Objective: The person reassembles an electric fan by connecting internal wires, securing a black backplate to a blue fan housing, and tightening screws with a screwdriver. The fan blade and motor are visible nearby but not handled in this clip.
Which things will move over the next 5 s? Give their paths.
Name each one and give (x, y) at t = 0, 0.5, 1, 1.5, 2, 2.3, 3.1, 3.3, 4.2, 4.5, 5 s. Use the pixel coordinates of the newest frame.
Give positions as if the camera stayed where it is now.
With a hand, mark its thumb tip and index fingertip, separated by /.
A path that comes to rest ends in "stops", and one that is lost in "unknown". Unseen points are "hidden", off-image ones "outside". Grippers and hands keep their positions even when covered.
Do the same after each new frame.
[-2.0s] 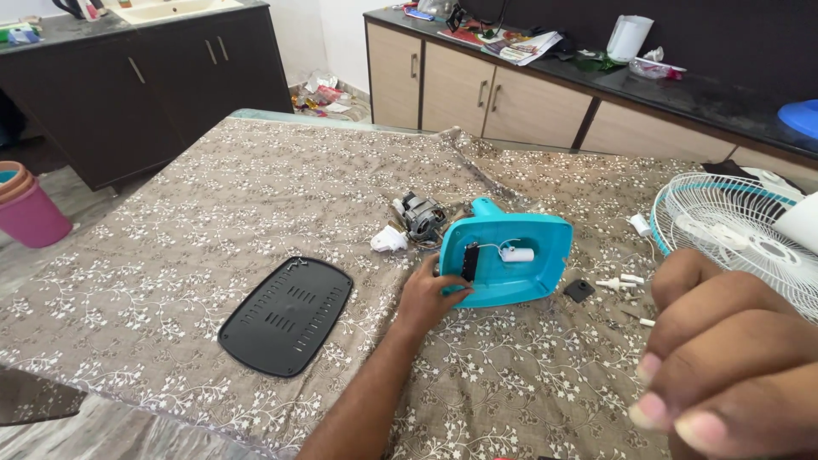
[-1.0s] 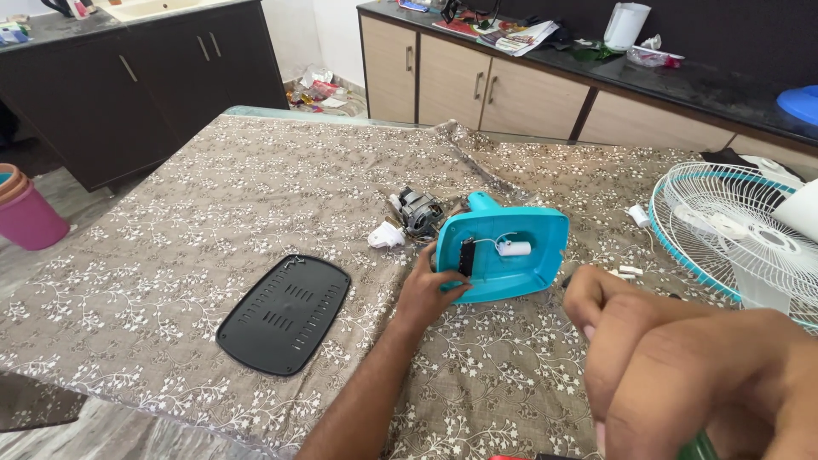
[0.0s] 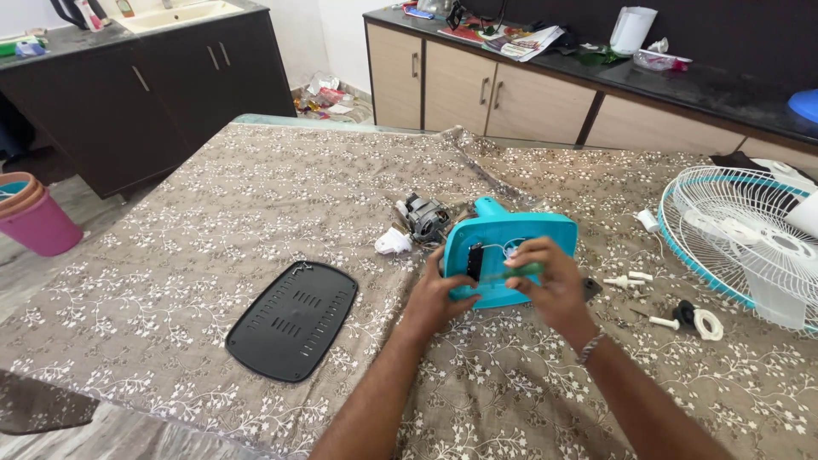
blue fan base housing: (509, 257) (509, 257) (505, 258) (503, 229) (502, 241) (501, 241) (505, 241) (505, 243) (499, 239) (503, 243) (504, 244)
green-handled screwdriver: (510, 273) (515, 280) (517, 284) (525, 265) (506, 281) (504, 285) (488, 283) (488, 284) (481, 284) (485, 283) (488, 287)
left hand: (476, 300)/(473, 285) (471, 295)/(475, 280) (452, 260)/(450, 268) (444, 251)/(454, 243) stops
right hand: (507, 281)/(513, 264) (517, 284)/(513, 274) (519, 288)/(523, 278) (520, 267)/(525, 258) (498, 281)/(503, 281) (496, 284)/(495, 287) (480, 297)/(490, 284) (482, 294)/(490, 279) (486, 299)/(485, 292) (487, 295)/(491, 283) (481, 299)/(484, 286)

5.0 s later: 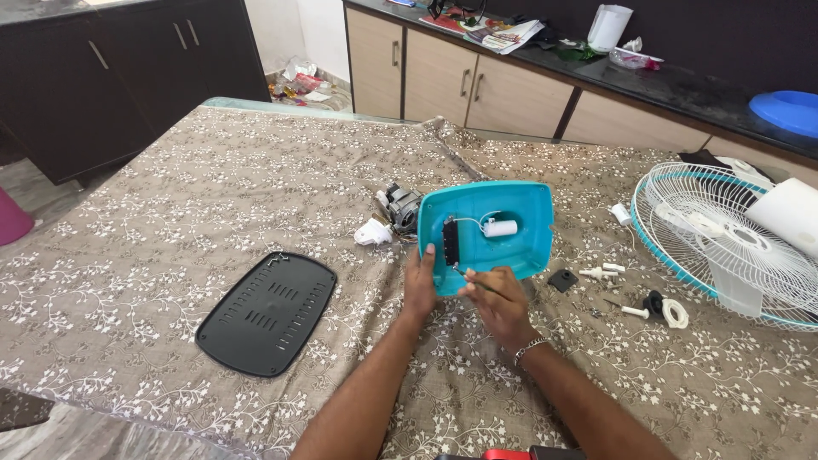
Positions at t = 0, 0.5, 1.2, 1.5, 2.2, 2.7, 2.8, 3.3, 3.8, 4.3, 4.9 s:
blue fan base housing: (486, 236) (492, 242) (491, 241) (491, 242) (485, 237) (486, 237) (488, 239) (494, 245) (493, 244) (505, 241) (489, 240)
green-handled screwdriver: (470, 280) (470, 283) (468, 279) (472, 283) (461, 282) (463, 297) (466, 295) (482, 286) (476, 283) (480, 285) (475, 291)
left hand: (429, 246)/(438, 240) (435, 248)/(443, 241) (434, 247)/(439, 239) (434, 247)/(439, 241) (427, 245)/(435, 242) (431, 245)/(434, 238) (434, 246)/(436, 241) (446, 252)/(442, 245) (448, 255)/(444, 248) (465, 260)/(458, 248) (440, 252)/(438, 240)
right hand: (464, 292)/(468, 278) (460, 297)/(468, 282) (472, 292)/(472, 277) (471, 292)/(474, 279) (465, 296)/(462, 282) (467, 298)/(464, 293) (457, 296)/(467, 289) (476, 297)/(489, 285) (480, 290)/(483, 285) (481, 284)/(471, 286) (478, 290)/(469, 291)

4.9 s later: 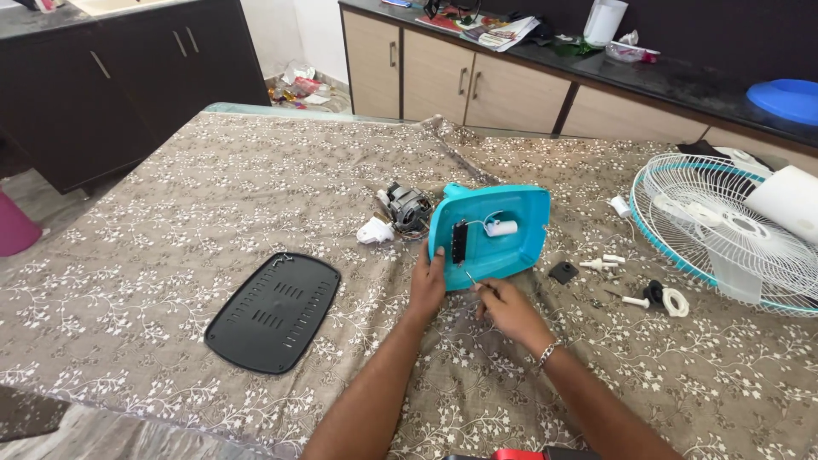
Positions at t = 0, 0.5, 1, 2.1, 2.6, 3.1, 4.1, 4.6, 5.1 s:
blue fan base housing: (489, 235) (494, 238) (495, 235) (480, 244) (481, 253) (478, 254) (469, 246) (460, 241) (461, 238)
black vented backplate: (274, 312) (274, 312) (274, 312) (274, 312) (274, 312) (274, 312) (290, 310) (368, 357) (456, 348)
green-handled screwdriver: (477, 286) (477, 282) (479, 279) (556, 281) (578, 309) stops
bunch of small screws: (282, 258) (282, 258) (282, 258) (282, 258) (282, 258) (287, 257) (295, 255) (399, 302) (496, 311)
left hand: (441, 249)/(439, 237) (446, 249)/(445, 241) (455, 255)/(450, 243) (427, 262)/(422, 233) (433, 276)/(417, 241) (288, 255)/(271, 254) (255, 278)/(262, 273) (353, 302)/(367, 295) (461, 289)/(467, 277)
right hand: (480, 285)/(471, 286) (477, 288)/(472, 275) (479, 285)/(475, 285) (547, 284)/(545, 277) (570, 307)/(583, 290) (521, 297)/(526, 283) (470, 295)/(467, 288) (469, 290)/(471, 283) (501, 321)/(504, 295)

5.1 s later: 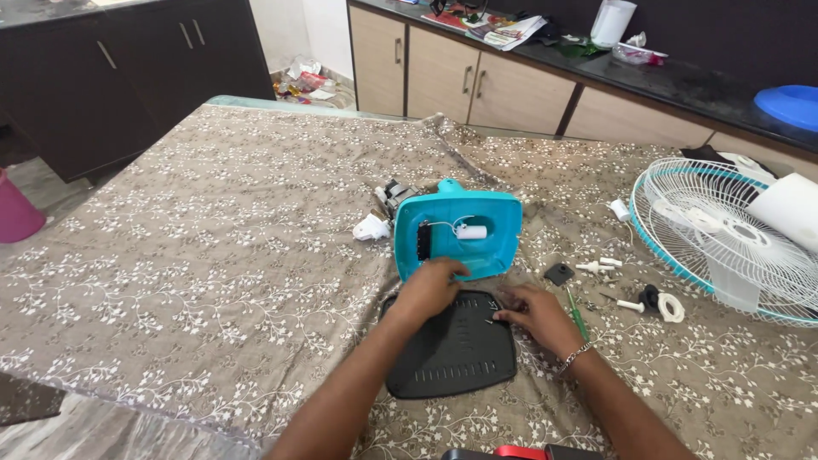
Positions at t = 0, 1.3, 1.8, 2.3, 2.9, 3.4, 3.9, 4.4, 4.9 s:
bunch of small screws: (492, 308) hidden hidden hidden (530, 300) (530, 301) (530, 300) hidden hidden
left hand: (457, 285)/(464, 273) (490, 312)/(493, 296) (489, 313)/(488, 298) (493, 316)/(487, 304) (501, 303)/(492, 286) (499, 307)/(490, 296) (485, 292)/(491, 277) (533, 295)/(536, 280) (485, 298)/(485, 284)
right hand: (496, 319)/(500, 292) (528, 278)/(508, 289) (552, 264)/(511, 273) (539, 268)/(507, 273) (548, 269)/(519, 275) (540, 269)/(520, 275) (542, 268)/(517, 274) (544, 275)/(524, 277) (545, 269)/(549, 288)

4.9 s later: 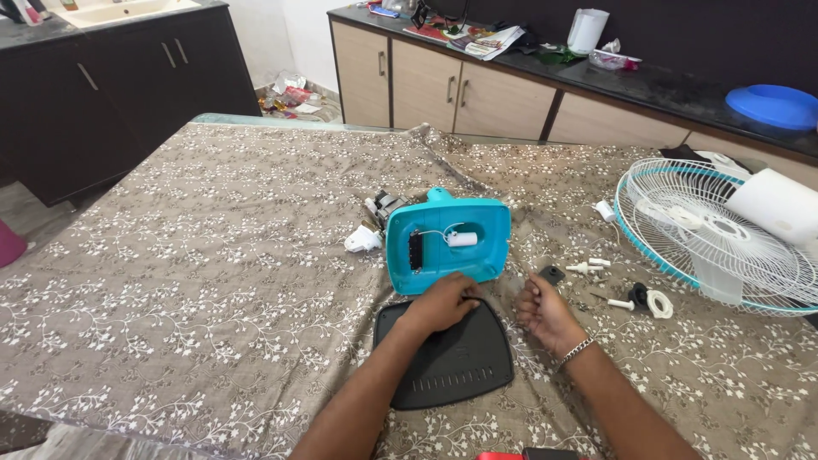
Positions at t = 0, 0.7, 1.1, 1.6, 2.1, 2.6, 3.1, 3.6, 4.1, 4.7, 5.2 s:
blue fan base housing: (447, 245) (447, 245) (447, 245) (447, 245) (447, 245) (447, 245) (447, 245) (447, 245) (445, 208) (446, 218) (447, 217)
black vented backplate: (444, 353) (444, 353) (444, 353) (442, 354) (442, 345) (453, 261) (455, 251) (450, 250) (446, 251) (445, 266) (448, 263)
left hand: (475, 306)/(475, 292) (472, 312)/(473, 301) (461, 317)/(457, 302) (392, 322)/(377, 304) (399, 315)/(388, 302) (395, 296)/(402, 302) (396, 265)/(391, 253) (391, 261)/(384, 253) (396, 250)/(381, 227) (383, 259)/(376, 235) (389, 261)/(380, 237)
right hand: (533, 274)/(537, 293) (514, 270)/(521, 268) (520, 279)/(522, 276) (494, 325)/(500, 314) (483, 326)/(497, 295) (526, 259)/(506, 261) (505, 259)/(510, 238) (506, 254)/(509, 245) (499, 249)/(499, 234) (502, 265)/(510, 235) (506, 257)/(505, 235)

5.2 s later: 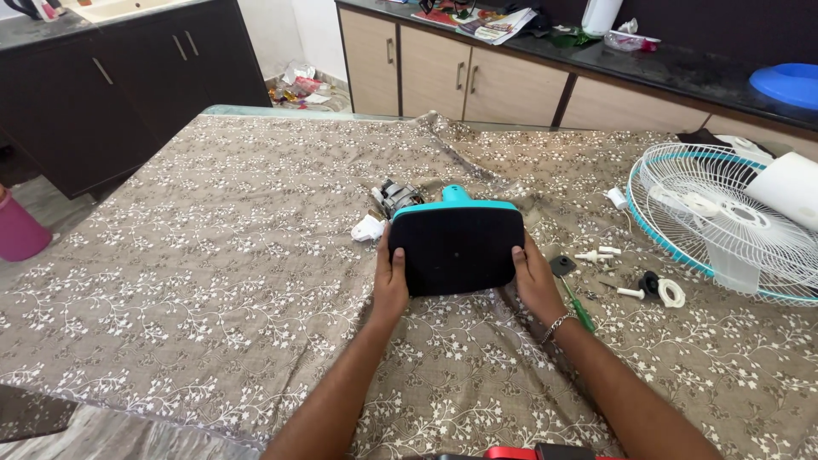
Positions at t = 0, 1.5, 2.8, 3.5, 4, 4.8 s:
blue fan base housing: (455, 206) (434, 205) (445, 204) (448, 213) (434, 216) (432, 201)
left hand: (398, 250)/(389, 226) (414, 225)/(401, 214) (411, 233)/(402, 219) (513, 233)/(494, 202) (508, 228)/(490, 203) (503, 226)/(494, 198)
right hand: (516, 246)/(515, 223) (499, 225)/(512, 211) (499, 272)/(501, 262) (529, 246)/(529, 241) (553, 276)/(552, 270) (556, 278)/(554, 274)

